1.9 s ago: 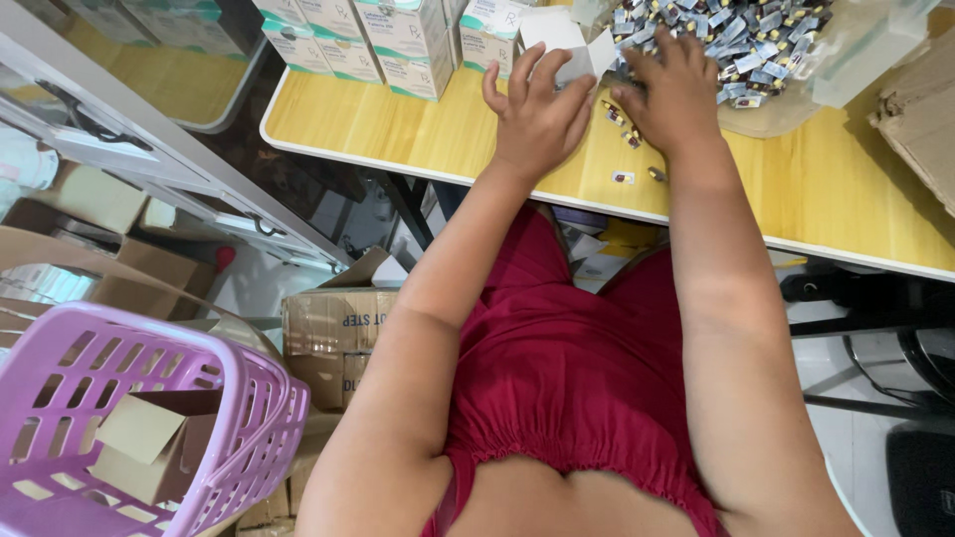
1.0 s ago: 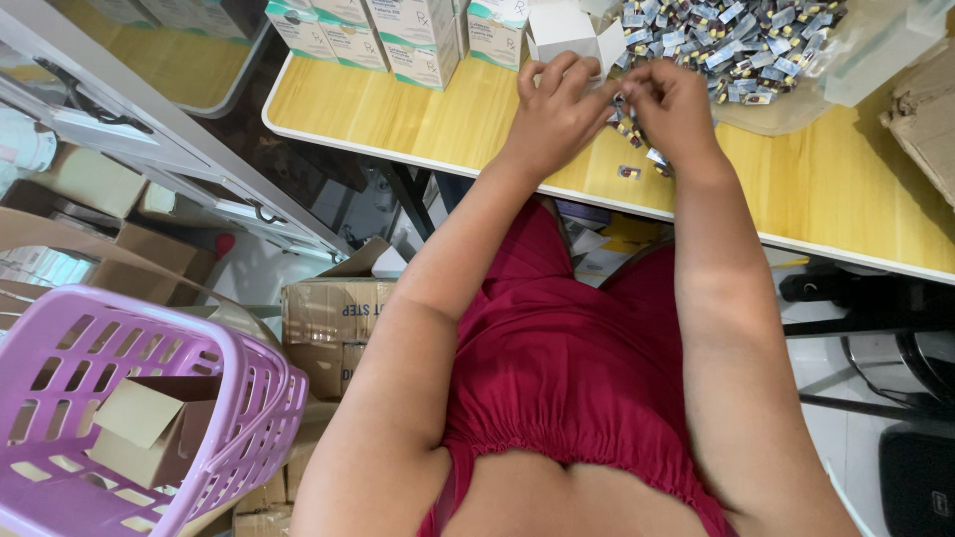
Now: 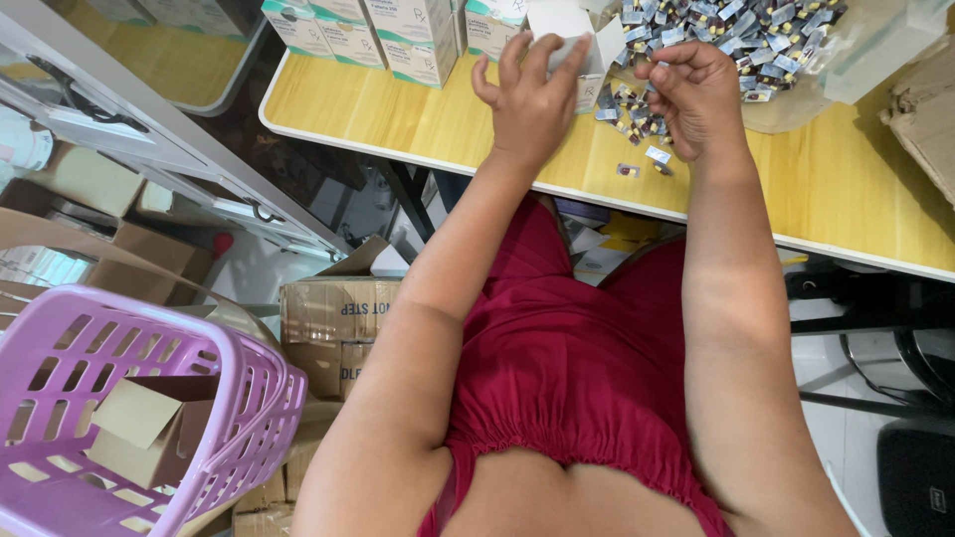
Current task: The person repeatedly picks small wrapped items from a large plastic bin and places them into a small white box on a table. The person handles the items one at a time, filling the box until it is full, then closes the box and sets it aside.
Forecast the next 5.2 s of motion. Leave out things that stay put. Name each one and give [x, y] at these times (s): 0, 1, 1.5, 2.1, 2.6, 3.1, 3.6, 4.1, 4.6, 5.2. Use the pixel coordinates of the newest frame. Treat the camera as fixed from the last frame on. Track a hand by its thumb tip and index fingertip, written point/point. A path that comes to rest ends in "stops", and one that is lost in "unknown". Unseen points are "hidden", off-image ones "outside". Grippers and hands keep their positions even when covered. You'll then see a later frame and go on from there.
left hand: [573, 74]/[587, 48] [591, 86]/[586, 70] [597, 102]/[598, 93] [591, 101]/[582, 95] [592, 102]/[582, 97] [621, 154]/[628, 130] [612, 144]/[624, 140] [614, 144]/[622, 143] [596, 59]/[606, 48] [586, 129]/[596, 116]
right hand: [655, 67]/[660, 55] [605, 122]/[611, 101] [627, 100]/[630, 91] [608, 41]/[613, 24] [609, 104]/[608, 85] [678, 123]/[671, 100] [651, 113]/[653, 109] [655, 106]/[660, 102] stops

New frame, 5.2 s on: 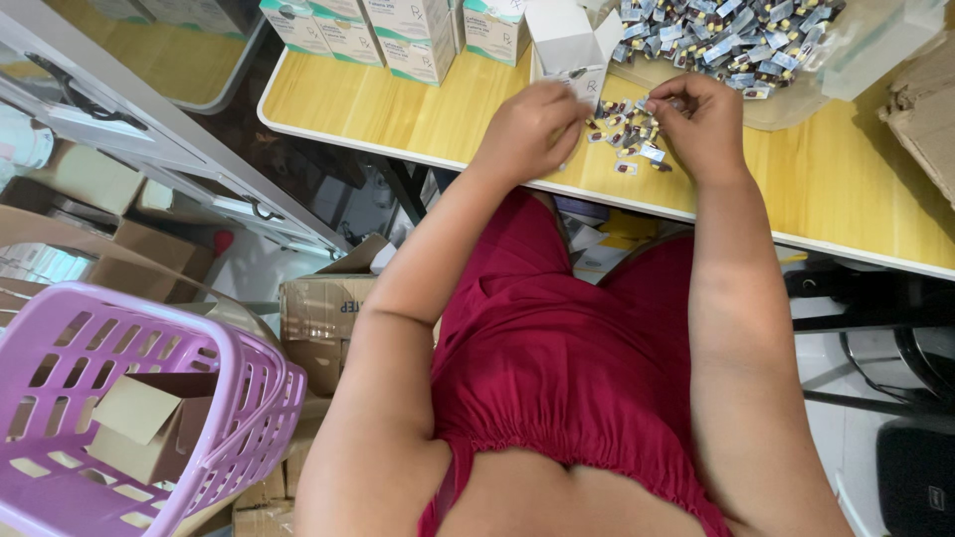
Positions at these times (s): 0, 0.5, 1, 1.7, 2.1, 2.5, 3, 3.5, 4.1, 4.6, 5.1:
small white carton: [573, 60] [573, 60] [566, 70] [565, 65] [568, 45] [552, 52] stops
handful of wrapped capsules: hidden hidden hidden hidden hidden hidden hidden [644, 135] [637, 132] [636, 127] [620, 132]
left hand: [577, 126]/[587, 113] [573, 157]/[563, 148] [553, 38]/[543, 22] [571, 105]/[541, 39] [567, 91]/[528, 30] [574, 87]/[515, 23] [587, 146]/[594, 131] [587, 134]/[593, 131] [573, 89]/[579, 75] [598, 139]/[607, 133] [594, 117]/[602, 106]
right hand: [651, 105]/[655, 100] [652, 104]/[656, 99] [659, 86]/[658, 84] [661, 35]/[665, 36] [636, 91]/[638, 86] [593, 132]/[606, 105] [628, 74]/[635, 59] [667, 27]/[657, 16] [632, 156]/[643, 114] [670, 118]/[671, 89] [617, 104]/[609, 90]

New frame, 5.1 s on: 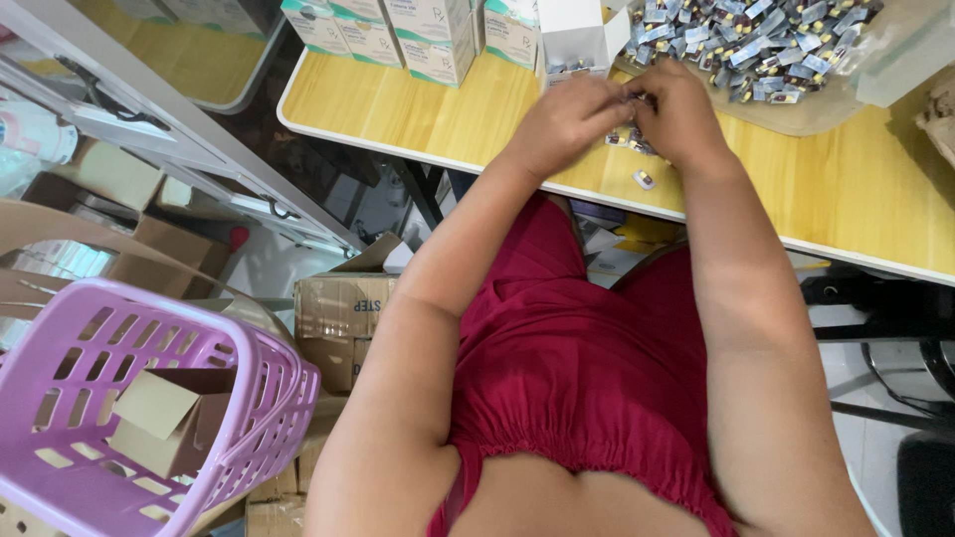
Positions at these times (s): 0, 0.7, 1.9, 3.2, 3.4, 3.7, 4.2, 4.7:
handful of wrapped capsules: [634, 134] [634, 134] [620, 116] [631, 136] stops
left hand: [611, 117]/[619, 106] [602, 106]/[626, 79] [587, 61]/[581, 35] [577, 78]/[577, 69] [570, 63]/[577, 46] [605, 121]/[608, 112] [609, 143]/[613, 122] [605, 141]/[613, 128]
right hand: [634, 104]/[625, 90] [634, 100]/[636, 84] [614, 125]/[616, 101] [629, 57]/[626, 44] [608, 107]/[606, 91] [612, 114]/[609, 100] [627, 95]/[619, 88] [635, 72]/[630, 66]

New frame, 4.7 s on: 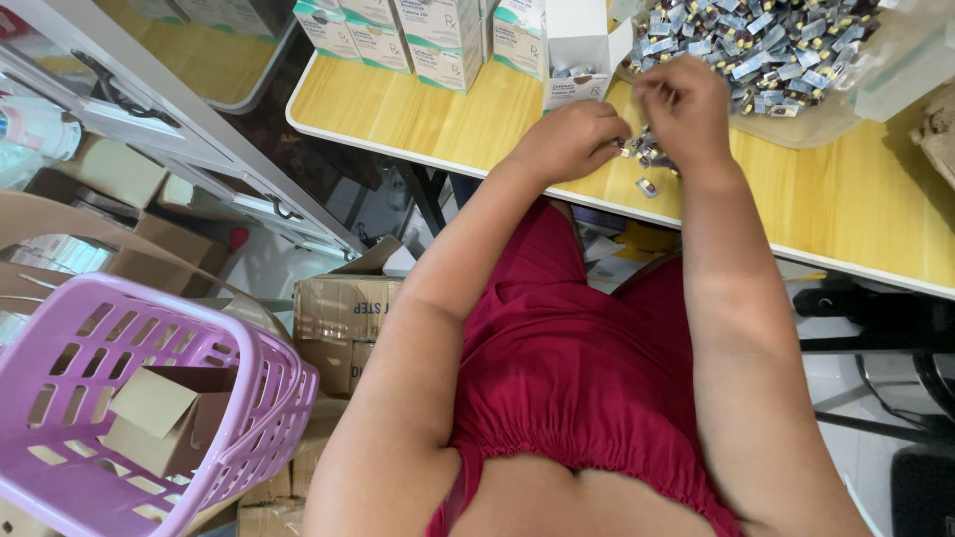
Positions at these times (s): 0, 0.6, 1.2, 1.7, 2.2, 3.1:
small white carton: [582, 63] [582, 63] [582, 63] [582, 63] [582, 63] [602, 59]
wrapped capsule: [646, 188] [646, 188] [646, 188] [646, 188] [646, 188] [650, 143]
handful of wrapped capsules: [649, 151] [649, 151] [649, 138] [656, 139] [610, 63] hidden
left hand: [615, 152]/[623, 139] [616, 145]/[621, 139] [621, 139]/[621, 132] [588, 68]/[598, 47] [620, 125]/[615, 117] [594, 60]/[583, 49]
right hand: [647, 86]/[642, 80] [665, 94]/[666, 77] [633, 150]/[637, 132] [633, 146]/[641, 133] [626, 52]/[644, 24] [633, 154]/[639, 131]

